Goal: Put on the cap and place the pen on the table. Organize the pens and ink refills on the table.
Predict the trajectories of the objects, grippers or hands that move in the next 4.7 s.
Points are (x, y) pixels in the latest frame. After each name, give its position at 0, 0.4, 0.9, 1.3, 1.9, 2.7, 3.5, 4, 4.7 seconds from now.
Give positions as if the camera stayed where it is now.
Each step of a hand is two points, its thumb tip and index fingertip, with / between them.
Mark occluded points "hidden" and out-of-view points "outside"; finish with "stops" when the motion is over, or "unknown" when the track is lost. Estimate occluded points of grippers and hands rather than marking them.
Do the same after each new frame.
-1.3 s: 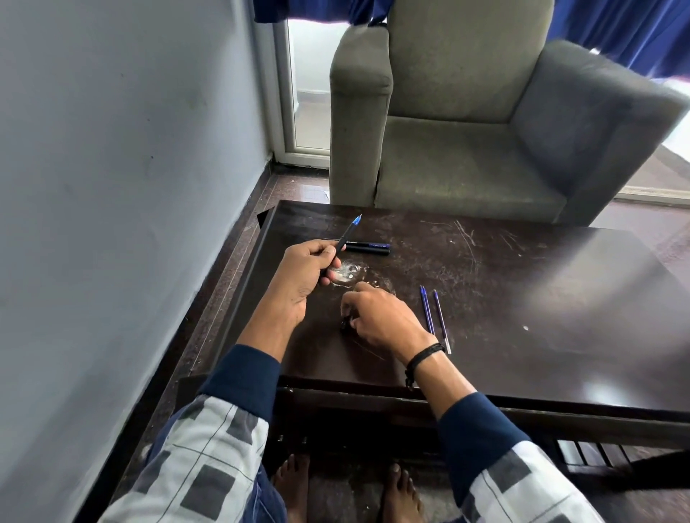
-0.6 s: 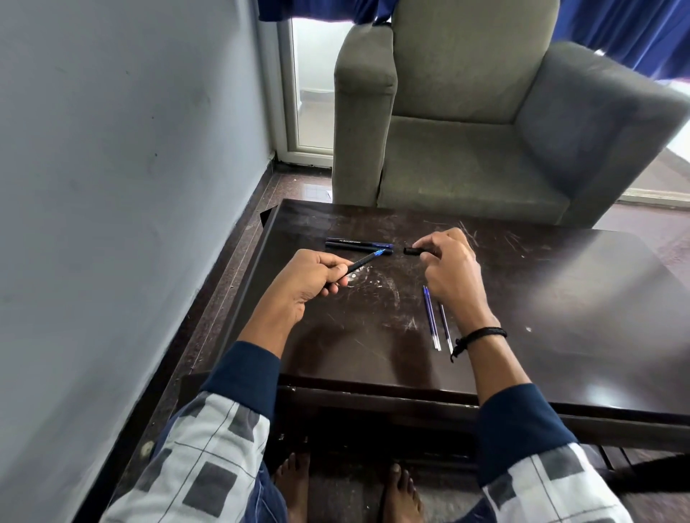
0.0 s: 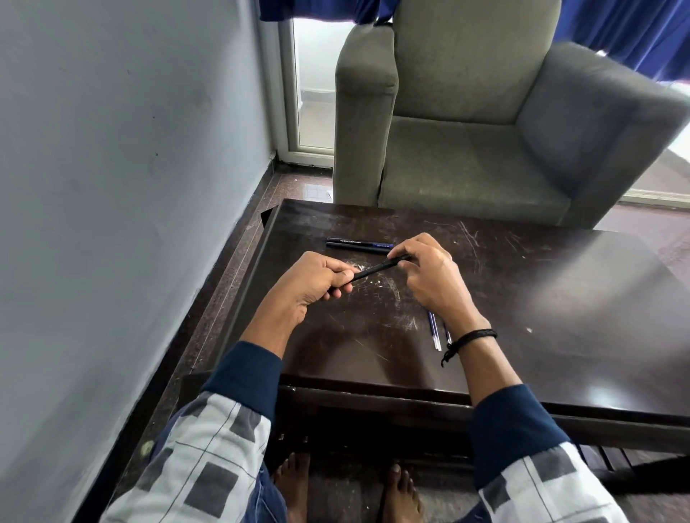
black pen with blue tip: (367, 272) (371, 277) (367, 277) (357, 263) (345, 250) (348, 253) (348, 253) (348, 253) (344, 260)
black pen cap: (400, 259) (400, 270) (396, 273) (395, 265) hidden hidden hidden hidden hidden
bunch of blue ink refills: (434, 329) (434, 329) (434, 329) hidden hidden (423, 313) (312, 294) (299, 313) (299, 313)
pair of black pens: (360, 246) (360, 246) (360, 246) (360, 246) (360, 246) (360, 246) (360, 246) (360, 246) (349, 254)
left hand: (348, 277)/(360, 274) (353, 277)/(360, 281) (352, 274)/(357, 280) (304, 241)/(303, 229) (302, 239)/(310, 231) (304, 238)/(312, 230) (282, 221)/(290, 217) (281, 221)/(288, 214) (281, 217)/(287, 210)
right hand: (404, 264)/(391, 259) (390, 274)/(380, 267) (388, 277)/(378, 270) (395, 270)/(388, 262) (384, 256)/(378, 252) (426, 317)/(434, 304) (324, 307)/(321, 305) (326, 283)/(324, 280) (364, 253)/(344, 249)

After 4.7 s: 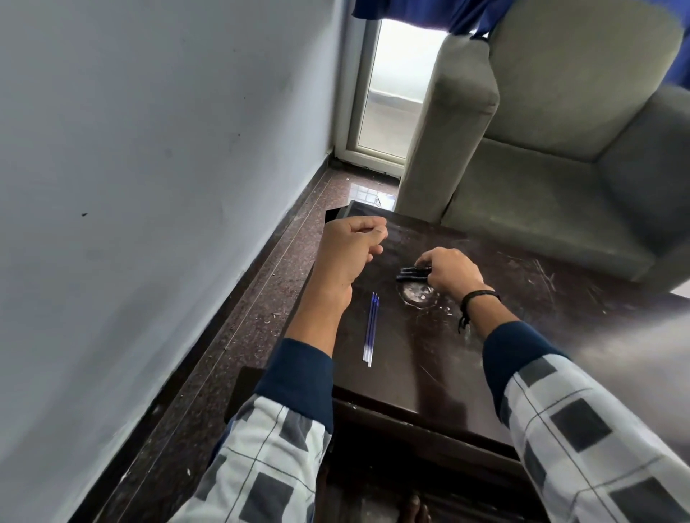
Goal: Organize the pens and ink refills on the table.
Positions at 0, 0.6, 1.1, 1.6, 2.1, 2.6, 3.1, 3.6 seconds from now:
black pen with blue tip: (416, 279) (479, 348) (487, 355) (494, 357) (490, 347) (493, 349) (495, 354) hidden
bunch of blue ink refills: (371, 328) (369, 352) (379, 308) (383, 302) (384, 301) (383, 301) (384, 311) (388, 299)
pair of black pens: (416, 272) (464, 327) (471, 331) (474, 334) (473, 335) (476, 337) (476, 337) hidden
left hand: (380, 227)/(386, 221) (381, 340)/(368, 317) (373, 309)/(371, 299) (378, 303)/(376, 295) (379, 304)/(378, 295) (382, 297)/(378, 294) (406, 283)/(400, 271) (416, 234)/(401, 190)
right hand: (438, 276)/(414, 267) (494, 350)/(459, 341) (491, 357)/(460, 341) (494, 353)/(470, 331) (495, 342)/(470, 318) (498, 336)/(481, 319) (492, 322)/(475, 311) (445, 286)/(465, 268)

